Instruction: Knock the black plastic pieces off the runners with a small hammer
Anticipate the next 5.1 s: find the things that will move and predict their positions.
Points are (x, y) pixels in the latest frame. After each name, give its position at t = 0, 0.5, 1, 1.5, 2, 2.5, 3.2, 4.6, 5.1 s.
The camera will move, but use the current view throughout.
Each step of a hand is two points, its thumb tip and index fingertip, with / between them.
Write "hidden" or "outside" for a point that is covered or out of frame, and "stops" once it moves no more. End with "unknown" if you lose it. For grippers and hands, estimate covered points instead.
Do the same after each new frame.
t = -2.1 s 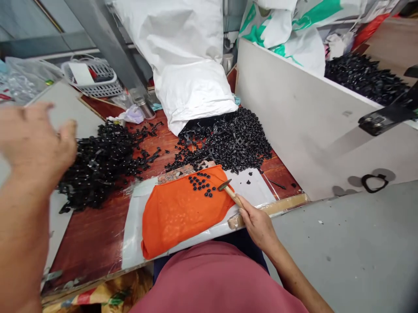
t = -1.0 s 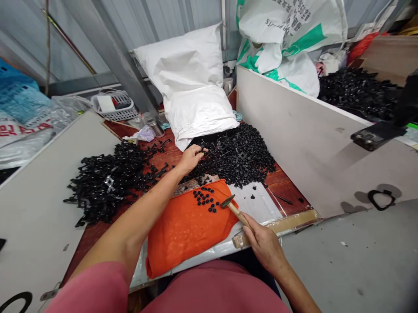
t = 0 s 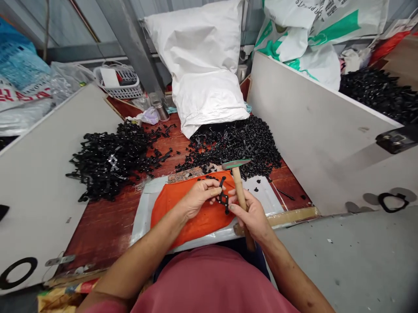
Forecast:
small hammer with wooden handle: (240, 195) (227, 198) (231, 200) (215, 210) (248, 206) (246, 205) (237, 201) (216, 199) (240, 199)
black branched plastic runner: (222, 195) (215, 204) (218, 204) (201, 214) (185, 195) (189, 190) (191, 188) stops
left hand: (224, 188)/(222, 189) (216, 202)/(217, 203) (220, 206)/(220, 197) (209, 200)/(208, 204) (193, 197)/(193, 199) (197, 187)/(195, 197) (198, 188)/(194, 197) (192, 185)/(191, 191) (192, 181)/(190, 190)
right hand: (230, 201)/(230, 192) (216, 212)/(217, 208) (218, 210)/(220, 205) (211, 222)/(209, 209) (245, 216)/(243, 210) (243, 216)/(241, 209) (240, 211)/(236, 198) (225, 211)/(219, 195) (245, 209)/(240, 194)

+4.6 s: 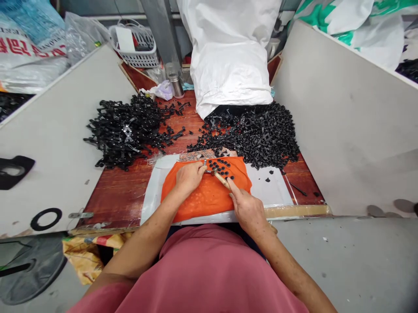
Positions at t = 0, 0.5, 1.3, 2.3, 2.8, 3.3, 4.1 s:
small hammer with wooden handle: (226, 183) (250, 187) (248, 187) (248, 186) (226, 166) (227, 166) (225, 171)
right hand: (234, 196)/(229, 180) (254, 198)/(251, 182) (253, 197)/(250, 183) (253, 197)/(250, 182) (232, 178)/(228, 162) stops

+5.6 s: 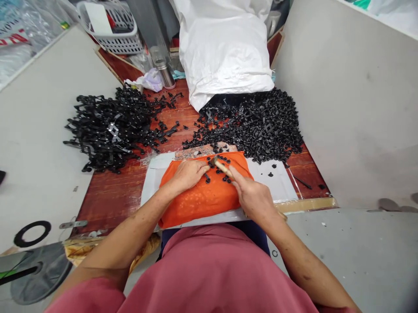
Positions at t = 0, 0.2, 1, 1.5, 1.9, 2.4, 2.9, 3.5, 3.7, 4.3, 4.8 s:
small hammer with wooden handle: (228, 173) (232, 168) (212, 166) (209, 170) (233, 201) (233, 201) (233, 202) (222, 179) (219, 183) (223, 181) (229, 186)
black branched plastic runner: (206, 174) (206, 175) (190, 197) (182, 196) (196, 184) (199, 183) (198, 184) (200, 184) (199, 184) (192, 181) (189, 175)
left hand: (208, 167)/(205, 176) (209, 167)/(207, 174) (192, 190)/(186, 202) (182, 190)/(179, 202) (197, 177)/(191, 187) (200, 176)/(194, 186) (200, 177)/(195, 187) (201, 177)/(198, 186) (201, 177)/(198, 187) (187, 189)/(183, 176) (196, 177)/(193, 180)
right hand: (238, 183)/(232, 165) (237, 182)/(232, 164) (217, 165)/(216, 167) (211, 175)/(211, 169) (243, 212)/(234, 198) (241, 212)/(233, 197) (242, 212)/(233, 197) (231, 193)/(225, 175) (230, 194)/(224, 176) (231, 193)/(226, 177) (237, 198)/(230, 182)

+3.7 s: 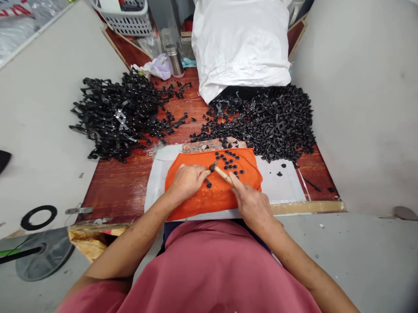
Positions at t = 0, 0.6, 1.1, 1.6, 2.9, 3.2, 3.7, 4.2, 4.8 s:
small hammer with wooden handle: (227, 178) (232, 177) (237, 182) (241, 186) (249, 189) (250, 179) (242, 168) (236, 159) (237, 161)
black branched plastic runner: (206, 178) (200, 175) (197, 169) (198, 178) (213, 166) stops
left hand: (209, 171)/(205, 181) (195, 182)/(191, 169) (204, 171)/(200, 173) (200, 172)/(202, 161) (212, 154)/(212, 158) stops
right hand: (238, 190)/(233, 172) (239, 190)/(235, 173) (245, 195)/(239, 178) (249, 198)/(243, 182) (256, 201)/(251, 186) (258, 191)/(253, 176) (249, 178)/(244, 161) (244, 173)/(238, 156) (248, 173)/(242, 155)

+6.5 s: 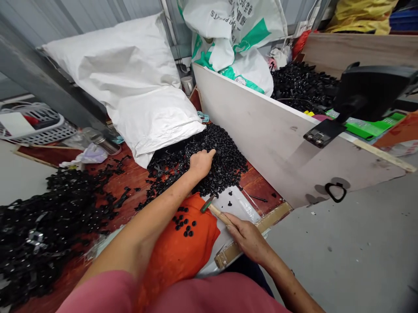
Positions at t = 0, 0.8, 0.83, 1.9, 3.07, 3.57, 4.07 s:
small hammer with wooden handle: (222, 218) (225, 214) (225, 213) (227, 214) (227, 214) (206, 213) (182, 211)
black branched plastic runner: hidden (140, 246) (142, 247) (154, 229) (160, 228) (162, 228) (164, 227)
left hand: (211, 157)/(213, 154) (150, 228)/(162, 220) (150, 230)/(162, 222) (153, 211)/(153, 220) (159, 207)/(160, 212) stops
right hand: (228, 226)/(219, 213) (228, 223)/(225, 211) stops

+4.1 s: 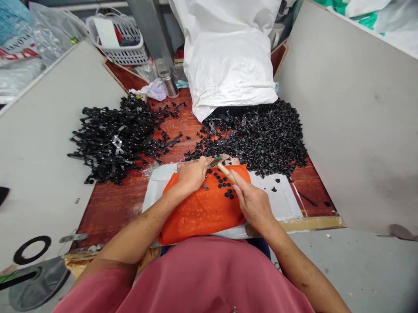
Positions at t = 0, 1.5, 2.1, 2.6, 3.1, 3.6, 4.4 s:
small hammer with wooden handle: (229, 176) (230, 173) (256, 194) (257, 196) (256, 194) (256, 195) (230, 181)
black branched plastic runner: (204, 181) (204, 183) (192, 183) (190, 180) (205, 179) (206, 182) (208, 183)
left hand: (206, 164)/(204, 166) (202, 184)/(211, 180) (191, 188)/(200, 185) (188, 193)/(189, 196) (210, 171)/(208, 180) (211, 173)/(208, 181) (211, 176)/(207, 184)
right hand: (236, 187)/(230, 172) (238, 182)/(231, 167) (262, 204)/(258, 190) (262, 205)/(257, 193) (262, 204)/(256, 192) (262, 204)/(256, 192) (238, 190)/(232, 174)

